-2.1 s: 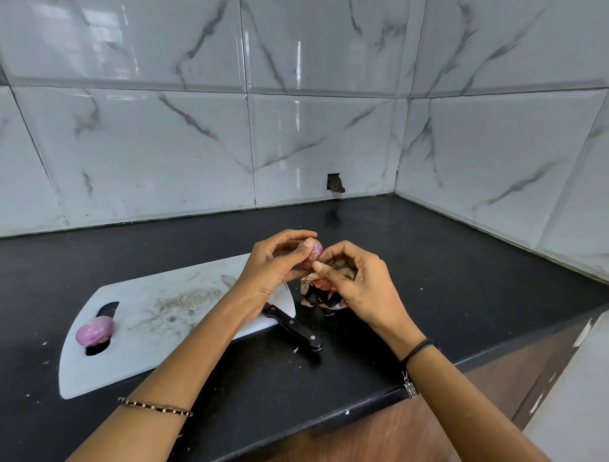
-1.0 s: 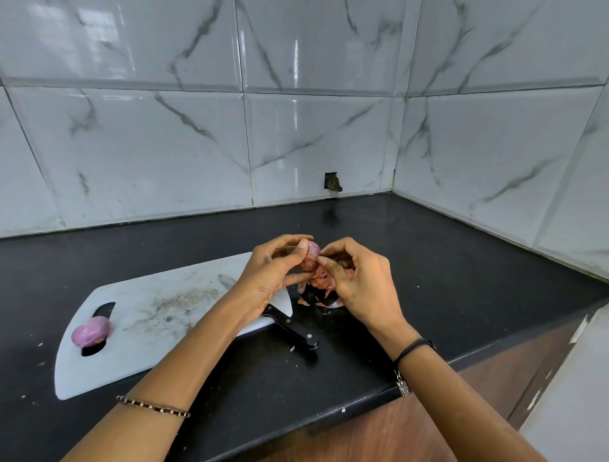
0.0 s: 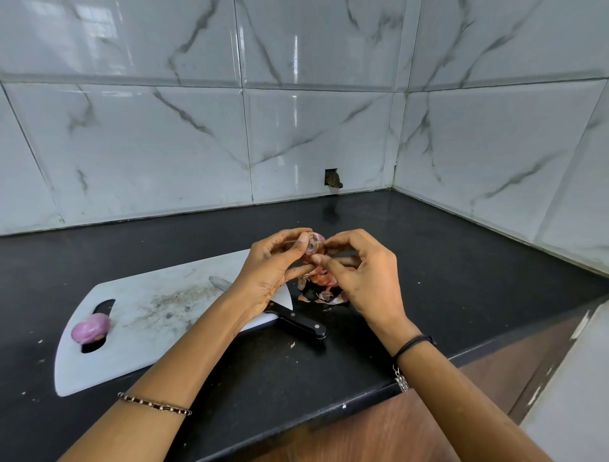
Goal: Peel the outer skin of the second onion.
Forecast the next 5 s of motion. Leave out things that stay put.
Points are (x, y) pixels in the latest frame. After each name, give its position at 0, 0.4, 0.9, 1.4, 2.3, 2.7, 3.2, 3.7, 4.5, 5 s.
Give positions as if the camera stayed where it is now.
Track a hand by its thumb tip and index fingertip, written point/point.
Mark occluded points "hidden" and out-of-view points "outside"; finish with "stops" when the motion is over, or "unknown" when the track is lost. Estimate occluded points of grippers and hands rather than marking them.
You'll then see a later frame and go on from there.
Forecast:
left hand: (306, 241)/(314, 235) (310, 239)/(319, 234) (307, 239)/(314, 233) (299, 239)/(310, 241) (297, 237)/(306, 234) (295, 234)/(310, 232) (300, 223)/(319, 243) (306, 224)/(316, 235) (308, 231)/(313, 241) (305, 230)/(311, 241)
right hand: (318, 258)/(324, 244) (317, 261)/(327, 239) (314, 260)/(324, 233) (330, 246)/(332, 244) (328, 253)/(325, 253) (321, 248)/(319, 236) (338, 244)/(336, 240) (302, 265)/(319, 238) (307, 261)/(320, 238) (324, 248)/(319, 244)

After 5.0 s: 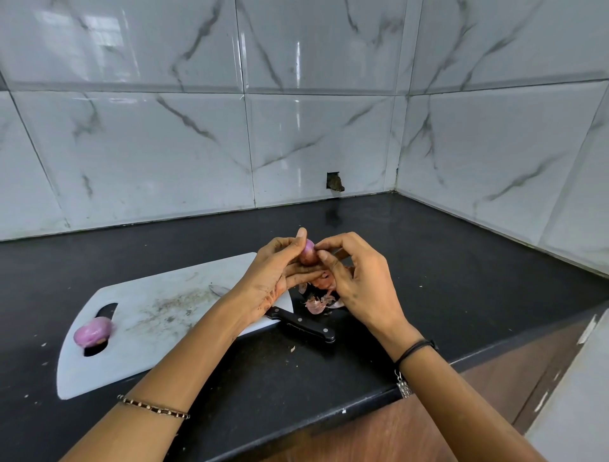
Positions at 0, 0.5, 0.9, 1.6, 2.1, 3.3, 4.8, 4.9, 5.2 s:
left hand: (306, 234)/(312, 245) (301, 229)/(308, 241) (308, 235)/(314, 241) (308, 233)/(311, 245) (302, 228)/(311, 245) (300, 229)/(312, 253) (305, 230)/(315, 260) (306, 231)/(317, 260) (309, 235)/(321, 260)
right hand: (324, 252)/(319, 248) (330, 247)/(324, 250) (308, 262)/(322, 247) (315, 257)/(319, 254) (320, 260)/(321, 254) (327, 248)/(325, 262) (301, 272)/(310, 245) (300, 274)/(312, 249) (300, 275)/(312, 258)

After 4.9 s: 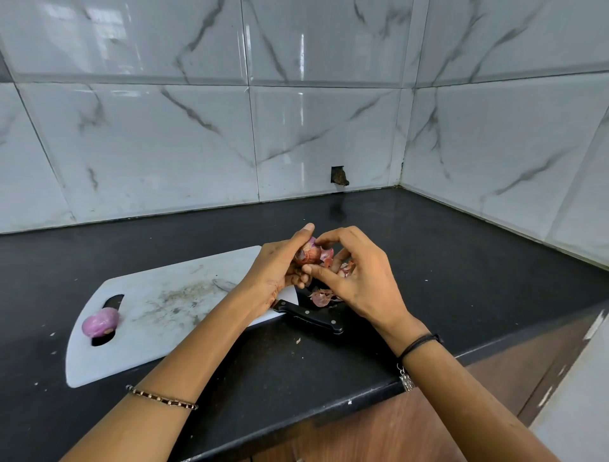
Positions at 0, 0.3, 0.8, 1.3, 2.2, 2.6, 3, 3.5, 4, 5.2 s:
small red onion: (308, 251) (309, 254) (307, 251) (305, 249) (299, 244) (304, 247) (301, 249) (301, 247) (304, 241) (316, 237)
left hand: (312, 223)/(323, 253) (315, 228)/(326, 253) (310, 223)/(320, 261) (312, 226)/(326, 259) (297, 222)/(319, 260) (306, 220)/(325, 265) (314, 222)/(327, 263) (307, 223)/(319, 242) (294, 218)/(317, 221) (311, 230)/(314, 226)
right hand: (306, 266)/(317, 242) (306, 268)/(318, 251) (307, 268)/(316, 265) (314, 268)/(317, 263) (316, 264)/(318, 245) (322, 256)/(323, 250) (329, 254)/(329, 249) (344, 246)/(343, 243) (348, 236)/(342, 237) (322, 251)/(324, 245)

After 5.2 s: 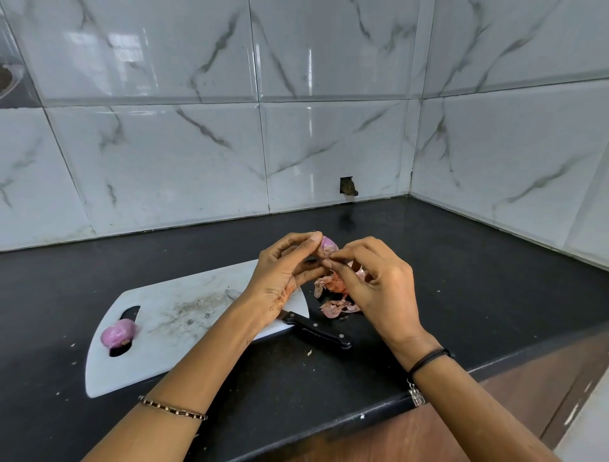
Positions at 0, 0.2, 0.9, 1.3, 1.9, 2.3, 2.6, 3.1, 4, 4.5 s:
left hand: (320, 241)/(323, 238) (320, 239)/(322, 239) (325, 248)/(326, 247) (320, 238)/(322, 246) (319, 237)/(316, 249) (322, 242)/(318, 250) (321, 243)/(320, 255) (322, 248)/(329, 241) (323, 256)/(332, 244) (321, 256)/(330, 241)
right hand: (332, 262)/(334, 256) (326, 263)/(334, 248) (334, 263)/(341, 262) (341, 260)/(338, 247) (343, 249)/(340, 246) (335, 253)/(333, 243) (339, 254)/(339, 248) (338, 256)/(336, 239) (335, 260)/(332, 248) (329, 259)/(333, 249)

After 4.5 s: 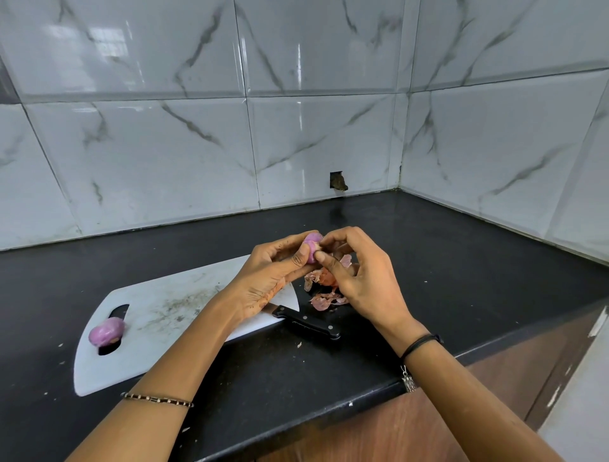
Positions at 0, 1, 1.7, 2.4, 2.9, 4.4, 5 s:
small red onion: (313, 247) (313, 249) (313, 245) (312, 251) (310, 246) (313, 261) (313, 260)
left hand: (310, 250)/(318, 235) (309, 253)/(317, 236) (310, 249)/(317, 235) (311, 255)/(316, 238) (311, 253)/(312, 235) (321, 249)/(326, 247) (321, 247)/(322, 250)
right hand: (318, 253)/(322, 243) (315, 256)/(322, 244) (321, 252)/(322, 235) (319, 259)/(318, 255) (319, 255)/(317, 238) (322, 255)/(323, 254) (327, 253)/(324, 254)

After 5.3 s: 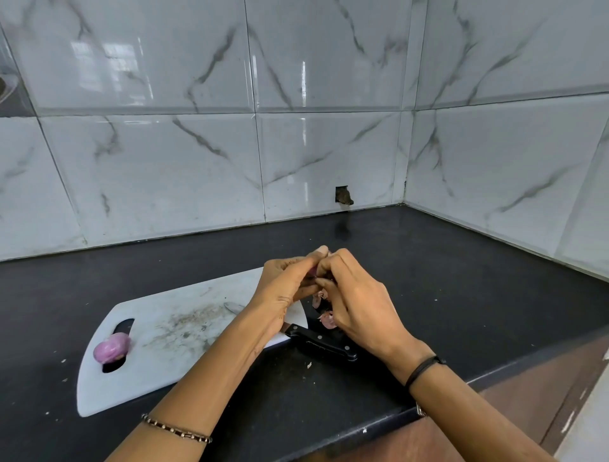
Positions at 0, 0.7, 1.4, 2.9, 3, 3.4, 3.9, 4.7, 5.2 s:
small red onion: (316, 270) (319, 264) (316, 267) (313, 282) (317, 283) (315, 265) (310, 267) (314, 267) (317, 264)
left hand: (325, 250)/(329, 264) (316, 245)/(327, 261) (312, 248)/(330, 265) (304, 239)/(318, 283) (308, 241)/(316, 285) (299, 249)/(325, 268) (304, 238)/(326, 283) (306, 244)/(332, 268) (307, 246)/(328, 259)
right hand: (325, 297)/(320, 279) (352, 255)/(345, 253) (335, 270)/(330, 264) (320, 271)/(330, 279) (325, 264)/(333, 279) (326, 263)/(329, 267) (311, 281)/(326, 272) (319, 279)/(326, 266) (327, 280)/(324, 270)

